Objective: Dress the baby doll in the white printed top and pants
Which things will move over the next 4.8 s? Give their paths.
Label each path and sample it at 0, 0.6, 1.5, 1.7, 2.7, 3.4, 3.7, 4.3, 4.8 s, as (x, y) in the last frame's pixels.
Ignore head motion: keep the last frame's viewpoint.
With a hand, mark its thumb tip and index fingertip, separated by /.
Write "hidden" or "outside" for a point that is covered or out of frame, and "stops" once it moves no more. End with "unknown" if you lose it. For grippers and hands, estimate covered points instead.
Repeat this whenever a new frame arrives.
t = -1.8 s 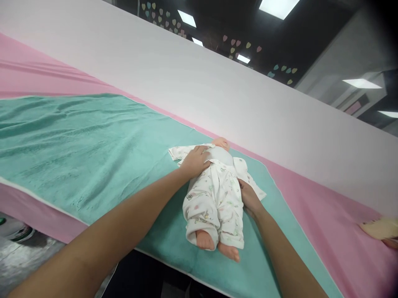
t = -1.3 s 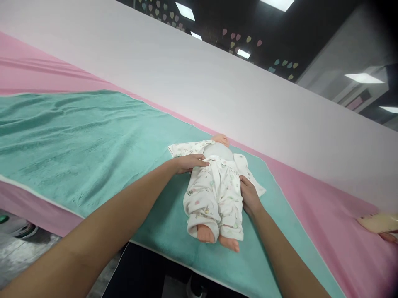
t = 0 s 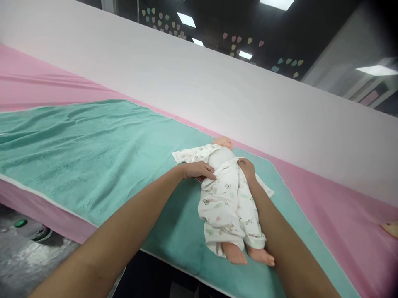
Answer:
white printed pants: (229, 205) (226, 202) (220, 196) (220, 196) (224, 199) (221, 196) (224, 199) (221, 202) (218, 202)
left hand: (217, 180)/(206, 176) (215, 161)/(212, 164) (206, 153)/(205, 148) (200, 152)/(200, 148) (213, 169)/(212, 168) (207, 167)/(205, 163) (209, 165)/(210, 161) (217, 157)/(216, 151) (211, 149)/(210, 153)
right hand: (238, 160)/(237, 162) (240, 169)/(236, 164) (241, 175)/(240, 170) (240, 173)/(239, 167) (238, 182)/(234, 173) (238, 173)/(233, 168) (241, 173)/(236, 169) (239, 167)/(235, 164) (234, 160)/(233, 162)

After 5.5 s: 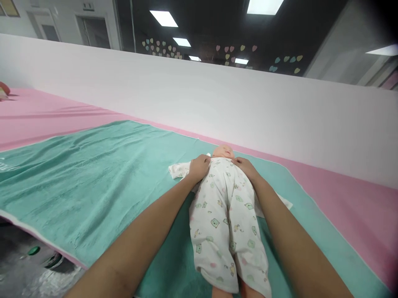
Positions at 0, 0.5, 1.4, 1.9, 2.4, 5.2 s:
left hand: (208, 158)/(212, 160) (204, 167)/(206, 168) (214, 176)/(215, 174) (213, 176)/(214, 173) (213, 182)/(215, 177) (214, 175)/(216, 168)
right hand: (231, 160)/(234, 165) (244, 184)/(240, 179) (243, 181)/(236, 178) (242, 182)/(236, 179) (240, 188)/(236, 181) (245, 178)/(235, 178)

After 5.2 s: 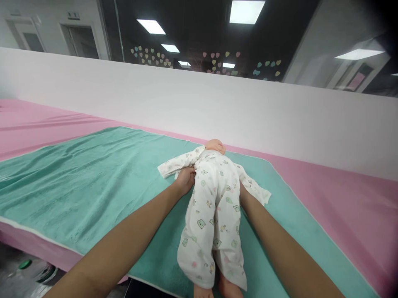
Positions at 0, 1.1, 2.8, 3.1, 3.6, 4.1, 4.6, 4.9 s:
white printed pants: (213, 215) (210, 213) (221, 202) (219, 209) (218, 217) (217, 218) (218, 220) (222, 217)
left hand: (200, 171)/(203, 166) (196, 167)/(194, 167) unknown
right hand: (227, 172)/(221, 174) (201, 158)/(208, 158) (228, 214)/(223, 204) (227, 211)/(221, 197) (255, 212)/(248, 217) (230, 164)/(229, 164) (227, 162)/(230, 164) (240, 197)/(239, 194)

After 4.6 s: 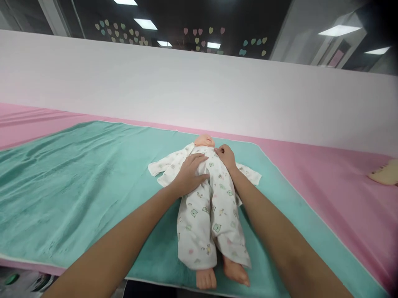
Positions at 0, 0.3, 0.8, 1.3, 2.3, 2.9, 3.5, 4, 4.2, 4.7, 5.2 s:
white printed pants: (210, 207) (212, 206) (215, 212) (212, 216) (212, 208) (210, 222) (208, 227) stops
left hand: (208, 174)/(209, 159) (195, 201)/(196, 199) (197, 291)/(198, 283) outside outside/(236, 277) outside (180, 178)/(174, 167) (174, 180)/(172, 181) (172, 175)/(171, 179) (180, 177)/(174, 171) (178, 160)/(178, 162)
right hand: (216, 148)/(219, 151) (230, 182)/(228, 180) (221, 296)/outside outside outside outside (241, 182)/(243, 181) (236, 182)/(240, 186) (248, 165)/(243, 165) (210, 187)/(210, 181) (223, 185)/(222, 190)

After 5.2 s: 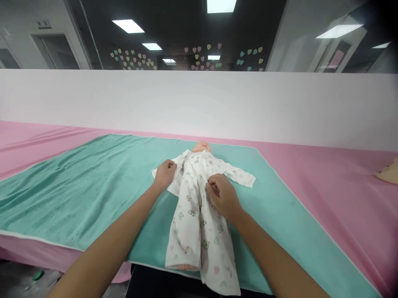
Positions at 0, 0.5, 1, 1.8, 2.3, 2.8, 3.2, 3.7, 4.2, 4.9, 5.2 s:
left hand: (177, 166)/(177, 167) (183, 164)/(178, 164) (179, 154)/(176, 161) (194, 150)/(190, 150) (198, 145)/(200, 143) (201, 152)/(201, 155) (204, 150)/(204, 152) (203, 151)/(203, 152) (203, 152)/(202, 155) (205, 152)/(204, 151) (203, 151)/(203, 155)
right hand: (211, 185)/(211, 189) (207, 192)/(212, 197) (209, 188)/(215, 197) (215, 177)/(212, 172) (200, 153)/(204, 154) unknown

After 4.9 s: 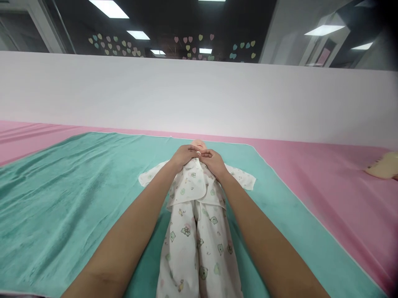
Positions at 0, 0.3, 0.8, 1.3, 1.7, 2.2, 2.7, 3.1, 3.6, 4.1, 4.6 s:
left hand: (201, 154)/(200, 152) (199, 152)/(199, 157) (193, 153)/(194, 155) (195, 163)/(196, 164) (197, 162)/(197, 162) (197, 161)/(197, 164) (196, 162)/(196, 163) (199, 164)/(198, 166) (196, 165)/(199, 165) (191, 167)/(200, 163) (194, 171)/(197, 172)
right hand: (199, 157)/(201, 154) (200, 157)/(200, 153) (198, 168)/(198, 161) (203, 167)/(199, 167) (203, 164)/(202, 163) (203, 164)/(200, 163) (202, 165)/(200, 166) (199, 167)/(201, 164) (200, 166)/(202, 164) (202, 174)/(203, 174) (197, 184)/(202, 183)

